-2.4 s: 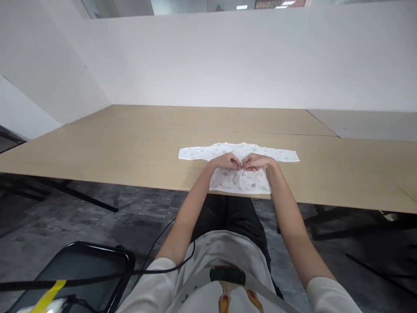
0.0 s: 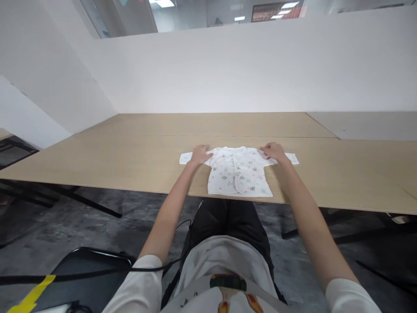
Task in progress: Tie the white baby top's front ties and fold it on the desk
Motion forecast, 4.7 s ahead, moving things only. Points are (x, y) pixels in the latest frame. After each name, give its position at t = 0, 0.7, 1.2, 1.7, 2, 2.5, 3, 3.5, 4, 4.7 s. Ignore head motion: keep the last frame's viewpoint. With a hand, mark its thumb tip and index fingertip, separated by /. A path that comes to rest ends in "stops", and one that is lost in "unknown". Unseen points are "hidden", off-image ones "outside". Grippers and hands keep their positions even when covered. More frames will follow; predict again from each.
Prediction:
white patterned baby top: (238, 170) (242, 127) (234, 170) (239, 168) (239, 168) (236, 167) (240, 164) (245, 167) (242, 163) (241, 170)
left hand: (214, 157)/(211, 149) (194, 122)/(190, 118) (176, 168)/(178, 166) (181, 166)/(183, 169) (186, 171)/(184, 165) (184, 172)/(183, 168) (184, 171)/(182, 162) (236, 161)/(239, 151) (247, 183)/(250, 173) (218, 181)/(223, 180)
right hand: (258, 151)/(262, 155) (311, 118)/(312, 119) (301, 175)/(304, 180) (319, 168)/(315, 166) (303, 161)/(304, 156) (247, 168)/(243, 165) (229, 175)/(228, 168) (193, 262)/(200, 260) (209, 247)/(207, 250) (272, 185)/(267, 182)

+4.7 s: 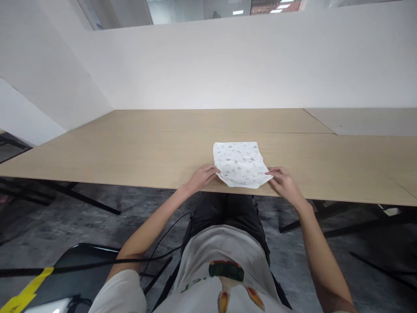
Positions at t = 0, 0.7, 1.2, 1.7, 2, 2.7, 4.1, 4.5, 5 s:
white patterned baby top: (240, 163) (233, 159) (234, 159) (233, 159) (234, 159) (240, 126) (244, 161) (244, 161) (240, 163)
left hand: (217, 175)/(221, 174) (209, 151)/(211, 149) (208, 148)/(210, 150) (212, 153)/(212, 151) (212, 152)/(212, 151) (207, 103)/(205, 104) (237, 148)/(235, 147) stops
right hand: (269, 178)/(264, 176) (254, 151)/(254, 147) (255, 146)/(255, 148) (250, 151)/(251, 149) (250, 151)/(251, 149) (286, 98)/(285, 104) unknown

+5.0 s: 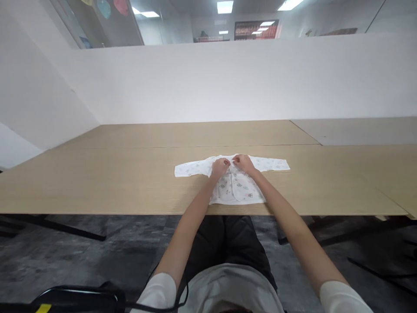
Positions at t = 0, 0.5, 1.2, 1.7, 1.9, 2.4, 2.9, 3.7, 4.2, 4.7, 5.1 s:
left hand: (229, 164)/(230, 164) (229, 164)/(230, 164) (232, 170)/(231, 171) (232, 172)/(230, 174) (232, 171)/(231, 174) (233, 181)/(232, 182) (232, 182)/(233, 182) (226, 170)/(229, 169) (224, 164)/(229, 163) (228, 162)/(233, 162) (228, 163)/(232, 161)
right hand: (236, 162)/(233, 162) (233, 165)/(230, 162) (234, 162)/(235, 158) (235, 173)/(234, 167) (233, 171)/(234, 165) (235, 176)/(239, 176) (236, 185)/(240, 184) (235, 161)/(238, 167) (228, 166)/(229, 162) (231, 163)/(231, 163) (235, 163)/(233, 161)

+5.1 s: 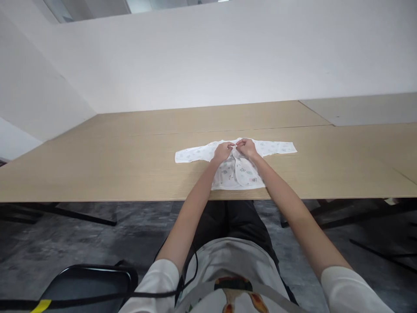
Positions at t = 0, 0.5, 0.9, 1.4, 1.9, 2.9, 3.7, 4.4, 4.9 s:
left hand: (231, 148)/(235, 145) (233, 145)/(235, 145) (232, 146)/(235, 145) (232, 146)/(234, 145) (233, 147)/(233, 144) (231, 155)/(236, 155) (234, 156)/(236, 156) (234, 155)/(234, 158) (232, 155)/(232, 158)
right hand: (238, 148)/(236, 146) (239, 147)/(236, 142) (237, 146)/(236, 142) (238, 147)/(235, 143) (237, 146)/(236, 145) (237, 157)/(240, 158) (239, 155)/(240, 156) (239, 156)/(239, 158) (237, 158)/(240, 157)

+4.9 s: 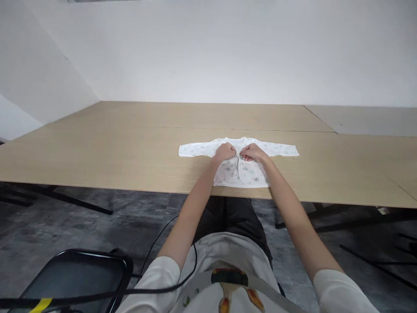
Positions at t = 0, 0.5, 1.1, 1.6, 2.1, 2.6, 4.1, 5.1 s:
white patterned baby top: (240, 163) (240, 167) (242, 167) (242, 166) (241, 167) (241, 167) (237, 145) (238, 160)
left hand: (235, 153)/(235, 156) (236, 161)/(236, 164) (241, 164)/(243, 164) (241, 164)/(241, 160) (242, 163)/(242, 159) (239, 164)/(241, 162) (196, 123)/(193, 121) unknown
right hand: (240, 156)/(242, 156) (237, 165)/(246, 168) (244, 166)/(247, 167) (244, 165)/(245, 167) (240, 167)/(243, 167) (241, 166)/(244, 167) (300, 129)/(297, 129) (314, 155)/(307, 158)

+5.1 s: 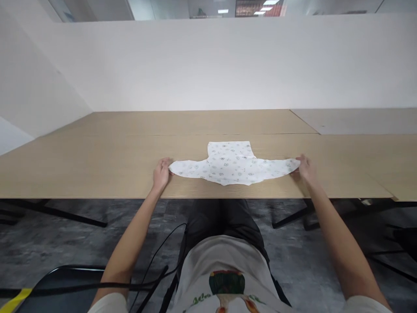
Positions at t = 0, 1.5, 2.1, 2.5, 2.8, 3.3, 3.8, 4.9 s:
right hand: (299, 155)/(293, 159) (198, 236)/(188, 227) (197, 243)/(188, 235) (239, 217)/(230, 213) (264, 178)/(256, 175) (267, 177)/(261, 171) (253, 151)/(249, 150) (249, 150)/(248, 150)

